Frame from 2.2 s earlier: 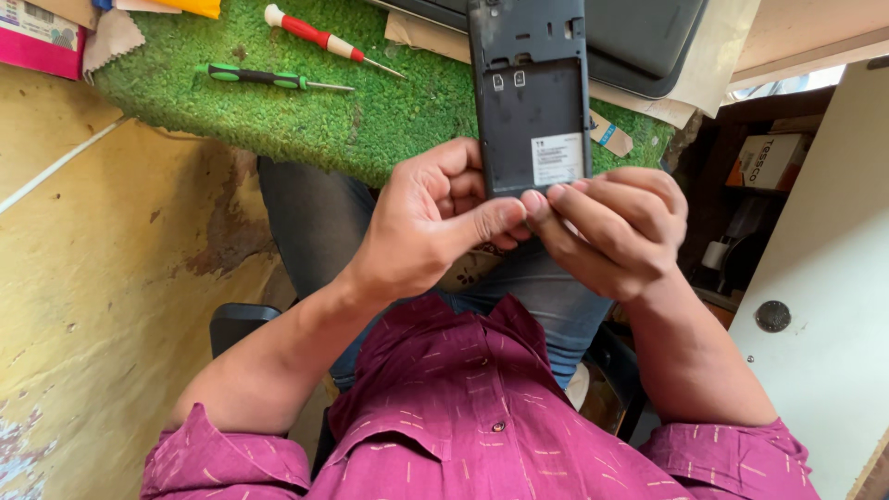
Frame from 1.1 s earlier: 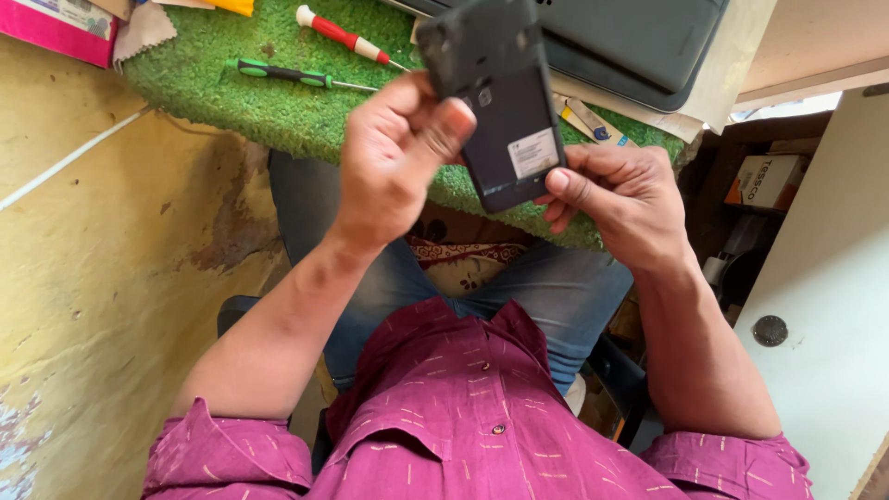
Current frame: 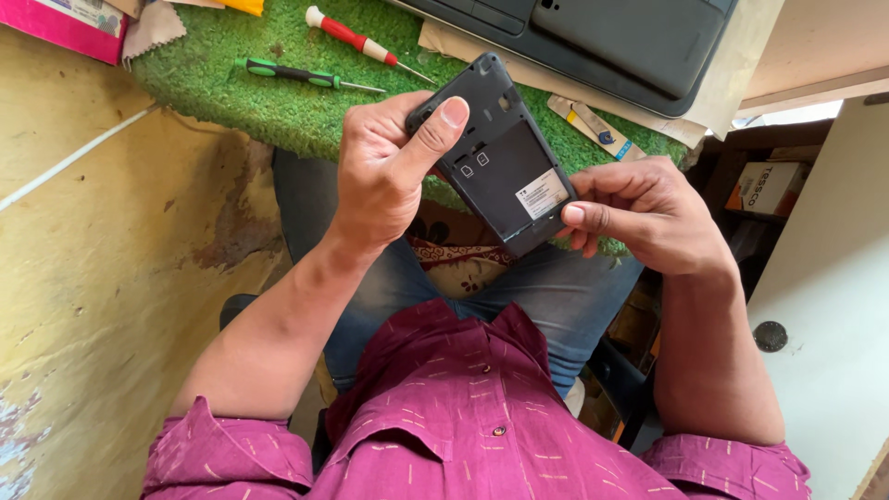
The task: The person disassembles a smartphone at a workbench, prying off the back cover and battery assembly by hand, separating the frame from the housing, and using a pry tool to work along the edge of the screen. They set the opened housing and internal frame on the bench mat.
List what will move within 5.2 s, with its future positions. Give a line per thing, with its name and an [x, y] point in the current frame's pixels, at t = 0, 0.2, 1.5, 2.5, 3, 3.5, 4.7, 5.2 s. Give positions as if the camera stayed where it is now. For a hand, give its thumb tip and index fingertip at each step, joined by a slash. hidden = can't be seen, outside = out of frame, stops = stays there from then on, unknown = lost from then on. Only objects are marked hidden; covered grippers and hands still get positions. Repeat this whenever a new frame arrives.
black smartphone with removable back: [495, 156] [490, 150] [486, 156] [484, 163] [479, 176] [470, 178] [457, 177] [479, 150]
left hand: [460, 109]/[450, 154] [451, 105]/[456, 137] [514, 195]/[478, 100] [508, 209]/[477, 111] [515, 238]/[503, 145] [491, 231]/[499, 144] [516, 229]/[475, 143] [519, 210]/[495, 138]
right hand: [568, 212]/[560, 215] [573, 201]/[556, 192] [550, 206]/[579, 190] [569, 208]/[591, 212] [546, 226]/[561, 228] [550, 208]/[561, 211] [539, 222]/[561, 214] [609, 106]/[665, 28]

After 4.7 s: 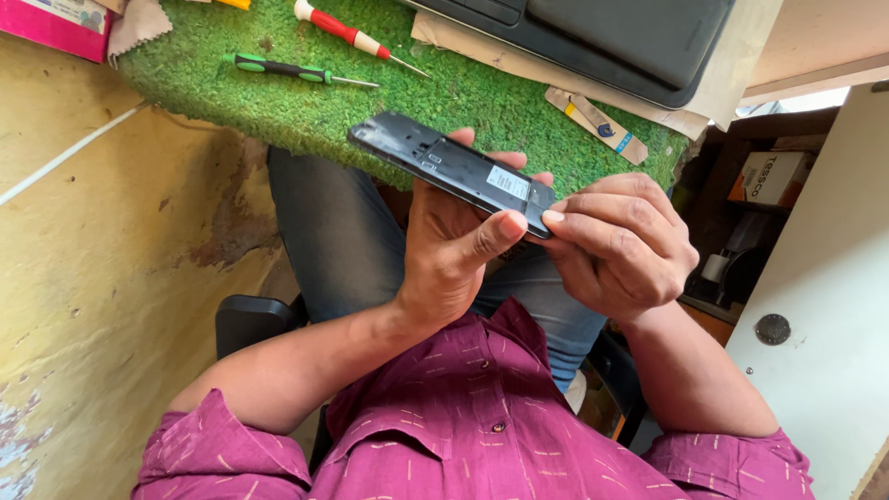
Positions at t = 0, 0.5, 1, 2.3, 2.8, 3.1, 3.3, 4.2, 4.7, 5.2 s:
black smartphone with removable back: [453, 171] [475, 143] [497, 137] [508, 136] [508, 166] [515, 159] [507, 180] [542, 148] [530, 131] [521, 145]
dark phone back cover: [625, 31] [625, 32] [643, 54] [525, 134] hidden hidden hidden hidden hidden hidden
left hand: [513, 224]/[471, 136] [516, 205]/[492, 130] [524, 234]/[438, 49] [513, 186]/[454, 58] [460, 143]/[471, 111] [466, 145]/[470, 109] [487, 167]/[490, 139] [486, 167]/[475, 103] [488, 167]/[472, 55] [444, 118]/[449, 97]
right hand: [536, 216]/[559, 207] [607, 96]/[665, 15] [619, 117]/[668, 34] [522, 234]/[521, 153] [529, 222]/[540, 192] [556, 194]/[551, 152] [560, 202]/[548, 163] [581, 171]/[629, 80] [569, 194]/[613, 59] [606, 150]/[610, 73]

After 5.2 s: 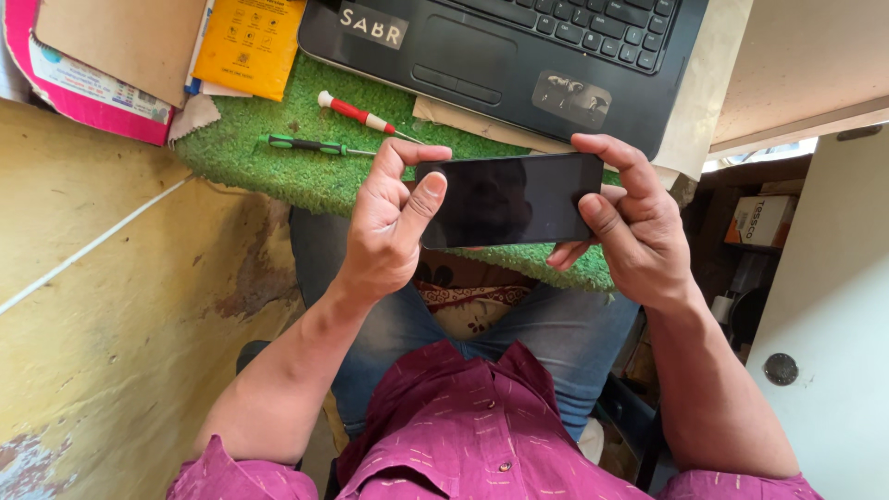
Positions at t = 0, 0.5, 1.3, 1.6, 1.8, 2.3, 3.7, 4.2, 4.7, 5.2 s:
black smartphone with removable back: [508, 200] [488, 188] [511, 197] [545, 336] [542, 316] [503, 216] [259, 71] [226, 68] [225, 75] [225, 84]
left hand: [440, 180]/[444, 162] [423, 181]/[451, 148] [469, 310]/[464, 224] [527, 283]/[564, 261] [534, 269]/[570, 251] [448, 174]/[521, 141] [244, 106]/[249, 94] [156, 96]/[180, 74] [295, 8]/outside outside
right hand: [584, 201]/[582, 138] [561, 211]/[581, 197] [451, 336]/[464, 217] [534, 212]/[543, 105] [570, 193]/[571, 98] [413, 378]/[381, 322] [541, 220]/[569, 170] [537, 217]/[550, 174] [540, 212]/[551, 177] [549, 204]/[558, 175]

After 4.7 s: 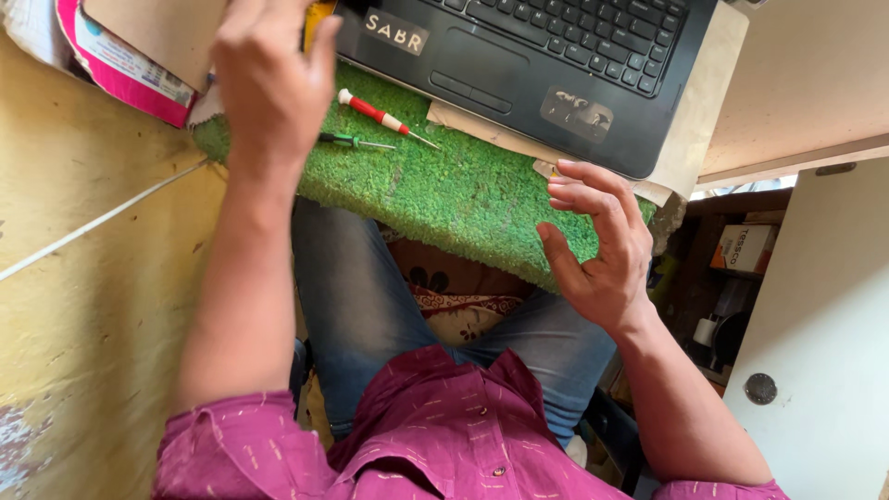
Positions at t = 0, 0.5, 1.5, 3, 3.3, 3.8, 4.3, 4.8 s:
slim black smartphone: hidden hidden [490, 179] [472, 171] [487, 186] [494, 193] [512, 210] [512, 208]
flat metal pry tool with yellow and blue stripes: [546, 169] [546, 169] [546, 169] [567, 190] [571, 187] [574, 183] [573, 205] [563, 206]
left hand: [331, 18]/outside outside [514, 216]/[437, 99] [488, 217]/[474, 121] [490, 230]/[499, 151] [515, 246]/[501, 156] [518, 245]/[509, 155] [515, 243]/[512, 154]
right hand: [545, 221]/[558, 188] [554, 214]/[565, 185] [537, 263]/[528, 219] [572, 203]/[578, 180] [570, 202]/[583, 188] [576, 198]/[598, 192] [578, 217]/[576, 180] [568, 212]/[569, 182]

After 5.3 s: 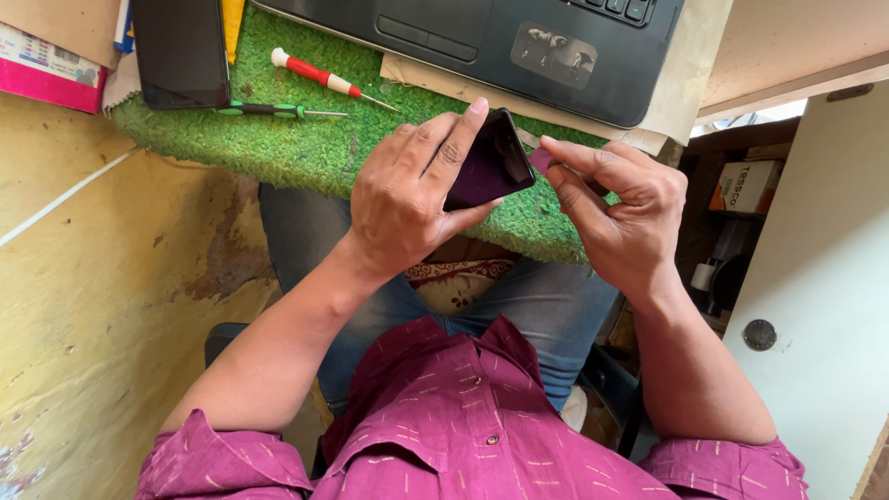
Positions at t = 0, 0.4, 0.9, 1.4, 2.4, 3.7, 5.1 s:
slim black smartphone: [489, 165] [489, 165] [493, 161] [497, 169] [482, 178] [489, 194] [493, 190]
flat metal pry tool with yellow and blue stripes: [543, 162] [543, 165] hidden hidden [566, 156] [571, 197] [549, 195]
left hand: [494, 205]/[478, 104] [492, 205]/[480, 103] [491, 201]/[480, 100] [493, 206]/[487, 108] [498, 207]/[474, 98] [522, 212]/[467, 111] [503, 217]/[492, 115]
right hand: [552, 169]/[552, 137] [552, 175]/[551, 144] [543, 178]/[541, 150] [538, 164]/[535, 138] [571, 167]/[563, 146] [567, 197]/[568, 183] [536, 198]/[547, 193]

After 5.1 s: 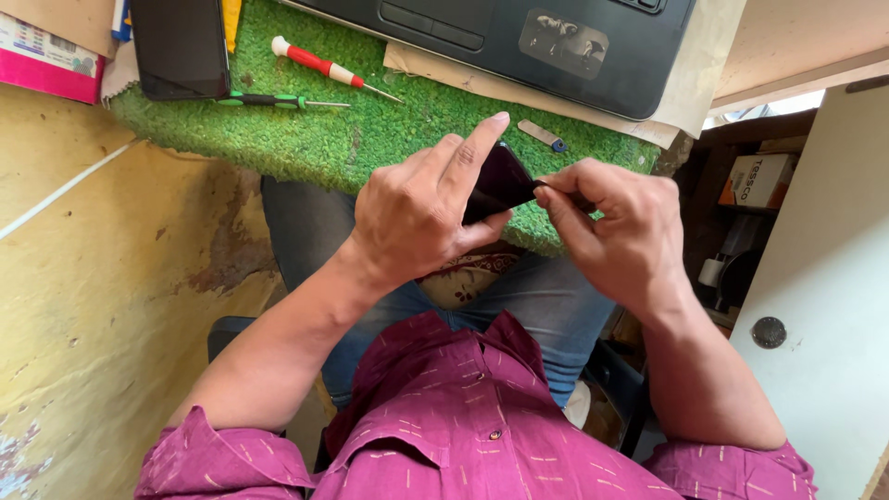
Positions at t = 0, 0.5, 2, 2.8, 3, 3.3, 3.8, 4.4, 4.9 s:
slim black smartphone: [497, 185] [494, 181] [494, 181] [501, 192] [503, 194] [503, 193] [499, 197] [497, 200] [496, 252]
flat metal pry tool with yellow and blue stripes: [556, 190] hidden [551, 192] [567, 213] [572, 219] [578, 228] [587, 195] [597, 155] hidden
left hand: [507, 213]/[497, 107] [503, 220]/[493, 103] [514, 234]/[504, 87] [530, 212]/[492, 123] [529, 204]/[494, 129] [524, 202]/[489, 134] [528, 217]/[496, 136] [515, 252]/[514, 117] [503, 297]/[545, 198]
right hand: [542, 193]/[553, 189] [537, 192]/[545, 186] [549, 198]/[561, 182] [546, 198]/[544, 189] [546, 198]/[546, 197] [541, 195]/[555, 199] [535, 207]/[534, 206] [587, 171]/[613, 148] [551, 239]/[551, 229]

